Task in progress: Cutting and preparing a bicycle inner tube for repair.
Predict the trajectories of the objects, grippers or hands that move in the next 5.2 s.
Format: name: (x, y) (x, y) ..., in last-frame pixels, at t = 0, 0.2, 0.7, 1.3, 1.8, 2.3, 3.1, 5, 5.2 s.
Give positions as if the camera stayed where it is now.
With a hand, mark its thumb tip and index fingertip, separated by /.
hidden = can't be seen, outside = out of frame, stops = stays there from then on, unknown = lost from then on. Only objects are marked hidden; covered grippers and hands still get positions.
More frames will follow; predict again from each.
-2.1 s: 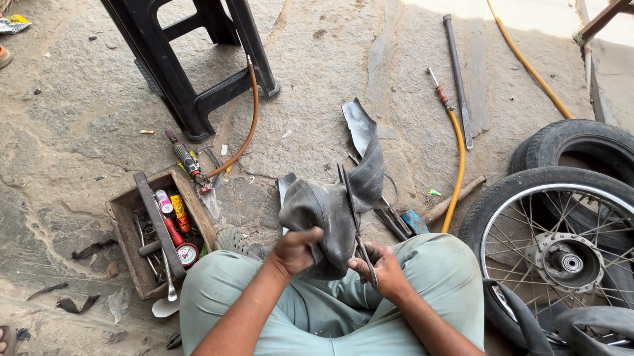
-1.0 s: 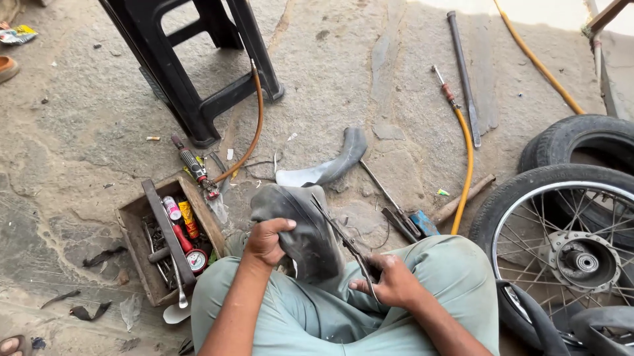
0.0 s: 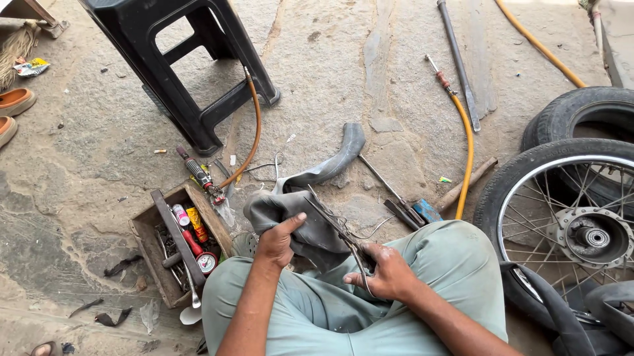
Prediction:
large metal scissors: (345, 237) (348, 236) (350, 240) (348, 237) (350, 235) (367, 152) (330, 244) hidden (284, 198)
grey rubber inner tube piece: (299, 225) (302, 228) (301, 225) (306, 217) (303, 214) (301, 78) (291, 212) (302, 182) (235, 194)
left hand: (303, 215)/(302, 201) (305, 216)/(306, 203) (307, 217)/(309, 200) (318, 227)/(319, 198) (301, 224)/(304, 193) (274, 86)/(274, 43) (275, 211)/(279, 204) (290, 168)/(293, 159) (233, 197)/(228, 178)
right hand: (344, 281)/(363, 260) (344, 280)/(364, 255) (348, 276)/(369, 262) (343, 273)/(358, 253) (346, 268)/(365, 261) (354, 193)/(378, 195) (337, 277)/(354, 273) unknown

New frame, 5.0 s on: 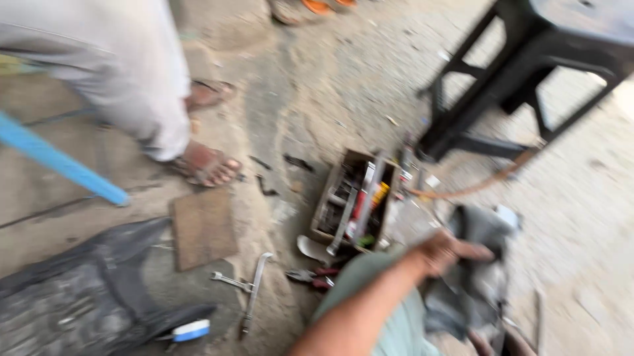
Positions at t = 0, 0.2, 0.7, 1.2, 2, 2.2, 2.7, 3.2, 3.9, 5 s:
large metal scissors: hidden (457, 270) (430, 252) (426, 261) (442, 273) (441, 272) (443, 272) (442, 275) (467, 340) (459, 344)
grey rubber inner tube piece: (471, 272) (430, 228) (406, 212) (404, 210) (422, 220) (423, 220) (427, 222) (430, 225) (444, 271) (438, 282)
left hand: (479, 254)/(482, 249) (431, 228)/(436, 211) (407, 218)/(409, 202) (412, 211)/(410, 192) (434, 225)/(432, 210) (436, 226)/(436, 219) (440, 232)/(439, 223) (441, 235)/(441, 227) (447, 277)/(454, 268) (441, 277)/(445, 266)

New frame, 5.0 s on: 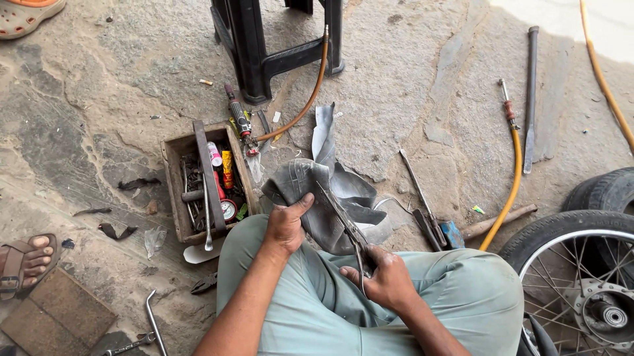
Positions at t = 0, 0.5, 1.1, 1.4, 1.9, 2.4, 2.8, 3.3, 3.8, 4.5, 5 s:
large metal scissors: (355, 235) (351, 229) (403, 199) (377, 212) (443, 151) (355, 206) (386, 187) (383, 197) (363, 204) (415, 188) (405, 192)
grey rubber inner tube piece: (312, 201) (314, 201) (344, 221) (346, 227) (339, 106) (332, 210) (345, 209) (339, 211) (331, 218) (346, 227) (357, 246)
left hand: (311, 196)/(312, 182) (315, 199)/(315, 185) (343, 220)/(359, 213) (307, 193)/(348, 197) (208, 46)/(306, 9) (323, 194)/(330, 190) (332, 216)/(346, 200) (299, 178)/(330, 181) (306, 179)/(324, 181) (334, 217)/(340, 211) (350, 245)/(358, 230)
right hand: (342, 272)/(369, 265) (336, 267)/(357, 263) (376, 233)/(376, 227) (356, 250)/(358, 244) (390, 200)/(399, 196) (362, 246)/(369, 240) (372, 229)/(378, 224) (373, 237)/(383, 231) (351, 239)/(362, 234) (389, 220)/(393, 210) (379, 231)/(389, 225)

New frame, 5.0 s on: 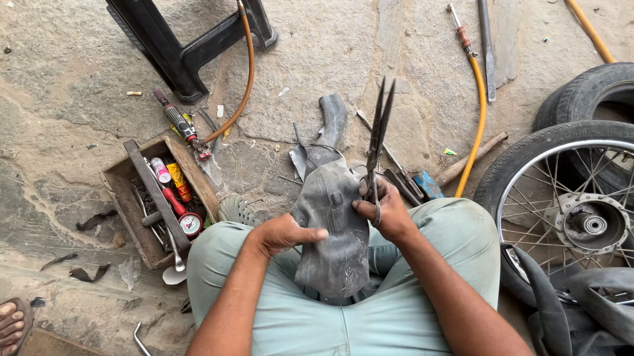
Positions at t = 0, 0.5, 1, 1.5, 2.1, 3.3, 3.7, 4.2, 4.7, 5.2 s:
large metal scissors: (372, 158) (387, 160) (355, 170) (348, 179) (320, 210) (325, 212) (323, 217) (317, 226) (319, 211) (325, 209)
grey rubber inner tube piece: (332, 227) (305, 202) (304, 193) (302, 199) (274, 196) (276, 194) (274, 195) (268, 198) (277, 196) (273, 195)
left hand: (321, 231)/(330, 211) (296, 194)/(306, 178) (291, 180)/(295, 164) (294, 192)/(301, 182) (255, 186)/(251, 165) (269, 191)/(262, 172) (264, 189)/(258, 171) (263, 190)/(260, 170) (274, 195)/(272, 176) (249, 189)/(260, 167)
right hand: (353, 206)/(362, 197) (379, 197)/(372, 195) (340, 217)/(343, 210) (339, 219)/(343, 212) (333, 258)/(342, 219) (329, 266)/(338, 227) (329, 270)/(336, 230) (318, 268)/(329, 248) (324, 259)/(331, 238) (325, 243)/(337, 237)

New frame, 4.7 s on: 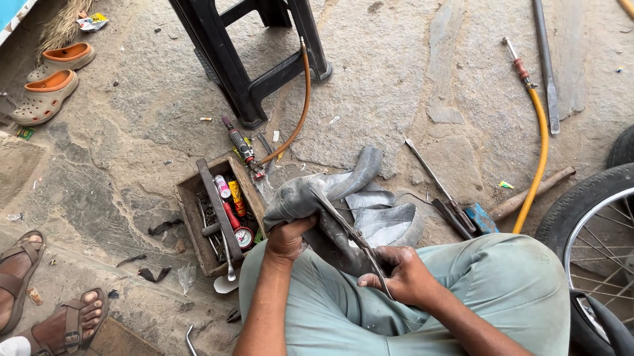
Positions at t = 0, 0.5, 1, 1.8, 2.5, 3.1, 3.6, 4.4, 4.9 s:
large metal scissors: (356, 236) (362, 235) (363, 232) (365, 230) (369, 221) (367, 224) (366, 226) (377, 208) (374, 200)
grey rubber inner tube piece: (317, 220) (314, 217) (318, 209) (319, 210) (328, 214) (327, 211) (326, 212) (338, 147) (312, 149)
left hand: (315, 218)/(314, 200) (293, 210)/(304, 191) (333, 207)/(331, 185) (295, 196)/(314, 183) (331, 221)/(335, 194) (328, 218)/(329, 185) (327, 217)/(329, 184) (308, 115)/(339, 109) (301, 138)/(306, 120)
right hand: (358, 284)/(367, 264) (360, 269)/(373, 265) (361, 270)/(377, 265) (360, 263)/(376, 263) (364, 262)/(376, 260) (369, 267)/(378, 263) (364, 268)/(375, 266) (368, 250)/(387, 252) (368, 242)/(390, 243)

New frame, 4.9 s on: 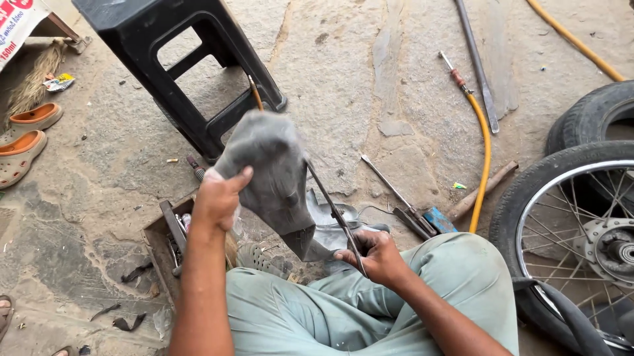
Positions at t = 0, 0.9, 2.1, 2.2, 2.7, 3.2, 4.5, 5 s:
large metal scissors: (338, 216) (326, 244) (332, 239) (331, 238) (333, 237) stops
grey rubber inner tube piece: (269, 176) (269, 236) (282, 226) (282, 226) (290, 226) (284, 227) (287, 225) (292, 227)
left hand: (256, 168)/(260, 151) (267, 224)/(267, 212) (291, 231)/(291, 217) (293, 232)/(292, 217) (303, 235)/(303, 218) (258, 224)/(283, 203) (289, 225)/(293, 217) (298, 229)/(300, 216)
right hand: (336, 257)/(358, 255) (330, 280)/(348, 271) (329, 272)/(352, 269) (330, 273)/(353, 268) (327, 276)/(345, 260) (329, 269)/(352, 267) (329, 275)/(352, 267) (329, 276)/(356, 261)

